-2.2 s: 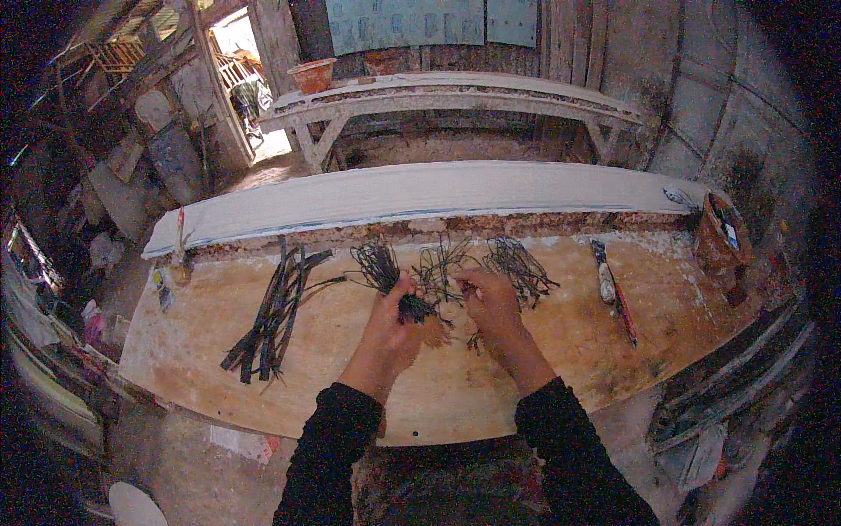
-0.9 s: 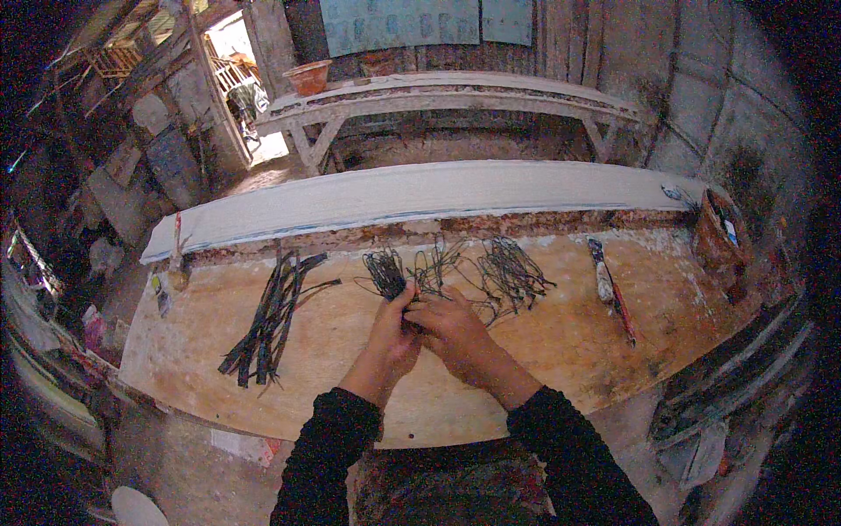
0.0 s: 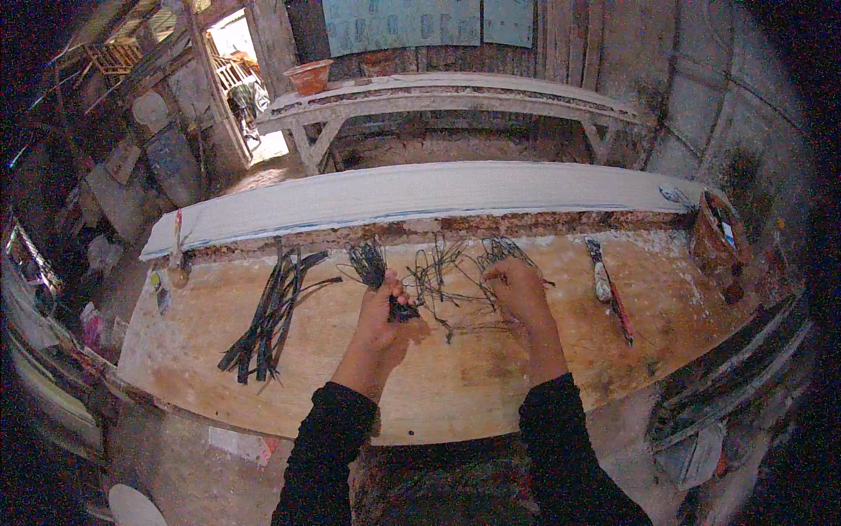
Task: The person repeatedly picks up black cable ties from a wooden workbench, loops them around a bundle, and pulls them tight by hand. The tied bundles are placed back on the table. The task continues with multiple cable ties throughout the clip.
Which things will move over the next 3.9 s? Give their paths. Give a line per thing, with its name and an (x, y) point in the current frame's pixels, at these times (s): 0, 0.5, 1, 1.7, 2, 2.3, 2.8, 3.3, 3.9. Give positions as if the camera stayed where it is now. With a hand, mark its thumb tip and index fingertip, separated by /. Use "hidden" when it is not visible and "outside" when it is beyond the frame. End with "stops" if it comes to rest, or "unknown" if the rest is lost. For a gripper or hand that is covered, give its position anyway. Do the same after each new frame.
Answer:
bundle of black looped ties: (381, 280) (427, 294) (429, 296) (375, 283) (389, 287) (412, 291) (399, 288) (363, 283) (399, 285)
thin black knotted tie: (478, 318) (458, 343) (472, 353) (467, 355) (442, 300) (429, 301) hidden hidden hidden
left hand: (391, 273)/(395, 280) (457, 320)/(453, 307) (446, 303)/(446, 307) (384, 271)/(391, 279) (402, 280)/(408, 289) (417, 284)/(435, 291) (411, 284)/(419, 291) (371, 270)/(375, 279) (421, 288)/(421, 281)
right hand: (492, 286)/(487, 279) (456, 291)/(446, 284) (455, 284)/(451, 274) (484, 356)/(478, 349) (456, 296)/(458, 287) (435, 311)/(427, 297) (431, 305)/(429, 291) (446, 295)/(445, 276) (434, 292)/(438, 282)

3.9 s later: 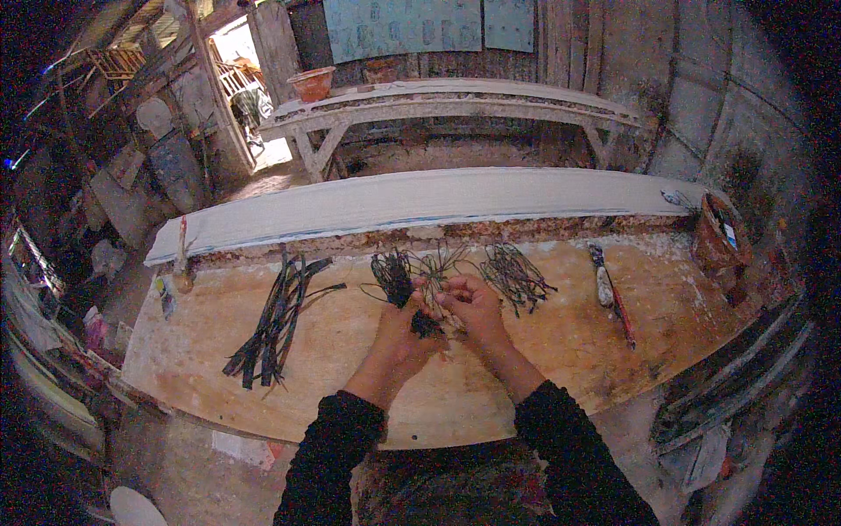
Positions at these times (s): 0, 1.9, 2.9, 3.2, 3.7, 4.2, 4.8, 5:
bundle of black looped ties: (403, 291) (405, 294) (369, 285) (399, 292) (410, 293) (368, 285) (374, 286) (388, 290)
thin black knotted tie: hidden (454, 285) (438, 291) (430, 284) hidden hidden hidden hidden
left hand: (425, 293)/(425, 287) (437, 317)/(426, 292) (379, 275)/(383, 285) (415, 294)/(421, 305) (430, 301)/(433, 301) (380, 282)/(385, 285) (385, 282)/(387, 284) (401, 285)/(405, 291)
right hand: (438, 298)/(443, 288) (450, 301)/(455, 299) (438, 304)/(443, 302) (438, 297)/(440, 298) (434, 316)/(433, 305) (445, 314)/(447, 304) (443, 308)/(440, 300) (439, 306)/(437, 295)

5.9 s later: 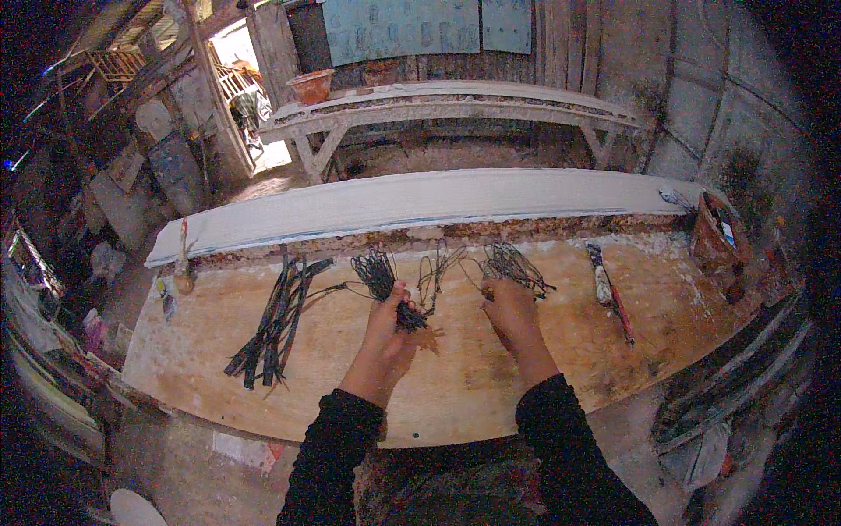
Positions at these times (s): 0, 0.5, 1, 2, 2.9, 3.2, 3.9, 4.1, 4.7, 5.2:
bundle of black looped ties: (388, 289) (390, 290) (403, 290) (396, 291) (408, 291) (400, 289) (387, 288) stops
thin black knotted tie: (472, 276) (474, 255) (427, 281) hidden hidden hidden hidden hidden hidden hidden
small tangle of black ties: (502, 264) (502, 264) (502, 264) (502, 264) (502, 264) (502, 264) (494, 271) (481, 264) (452, 282) (443, 287)
left hand: (401, 284)/(403, 292) (403, 287)/(407, 294) (421, 293)/(430, 290) (406, 287)/(417, 294) (430, 306)/(432, 294) (420, 300)/(424, 292) (400, 288)/(404, 282) (402, 285)/(404, 281) (404, 285)/(404, 290) (408, 286)/(408, 291)
right hand: (485, 304)/(486, 293) (481, 282)/(483, 273) (430, 310)/(434, 306) (437, 318)/(438, 308) (431, 333)/(426, 315) (460, 302)/(458, 293) (505, 273)/(511, 267) (488, 269)/(491, 262) (473, 288)/(475, 289) (461, 289)/(464, 295)

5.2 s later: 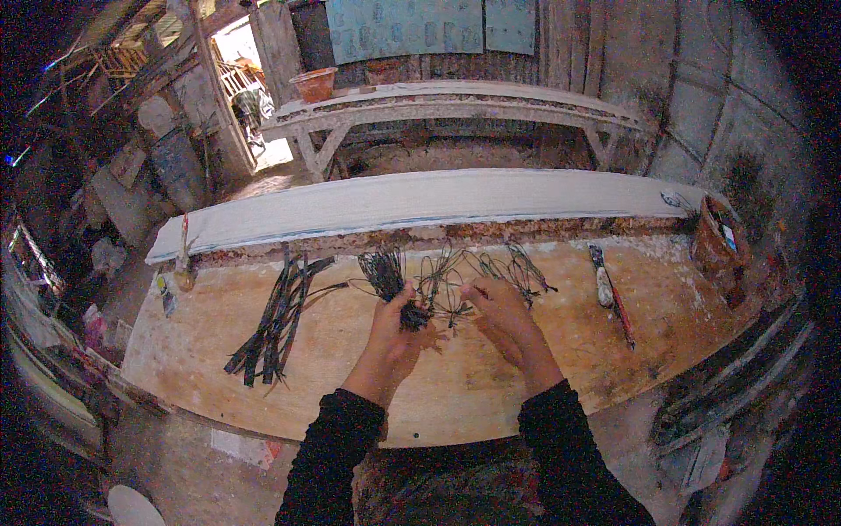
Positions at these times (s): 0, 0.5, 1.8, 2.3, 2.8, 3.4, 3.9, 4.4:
bundle of black looped ties: (393, 288) (401, 290) (410, 290) (414, 290) (395, 287) (372, 282) (358, 281) (403, 288)
thin black knotted tie: hidden hidden hidden hidden hidden (444, 307) (457, 274) (430, 271)
left hand: (410, 286)/(411, 291) (417, 290)/(419, 296) (442, 305)/(437, 296) (440, 302)/(441, 298) (418, 293)/(419, 297) (387, 279)/(388, 288) (372, 280)/(376, 284) (431, 299)/(428, 300)
right hand: (464, 289)/(467, 295) (448, 311)/(452, 306) (436, 302)/(434, 301) (439, 315)/(438, 308) (440, 305)/(441, 306) (459, 313)/(460, 304) (472, 294)/(472, 281) (440, 302)/(443, 281)

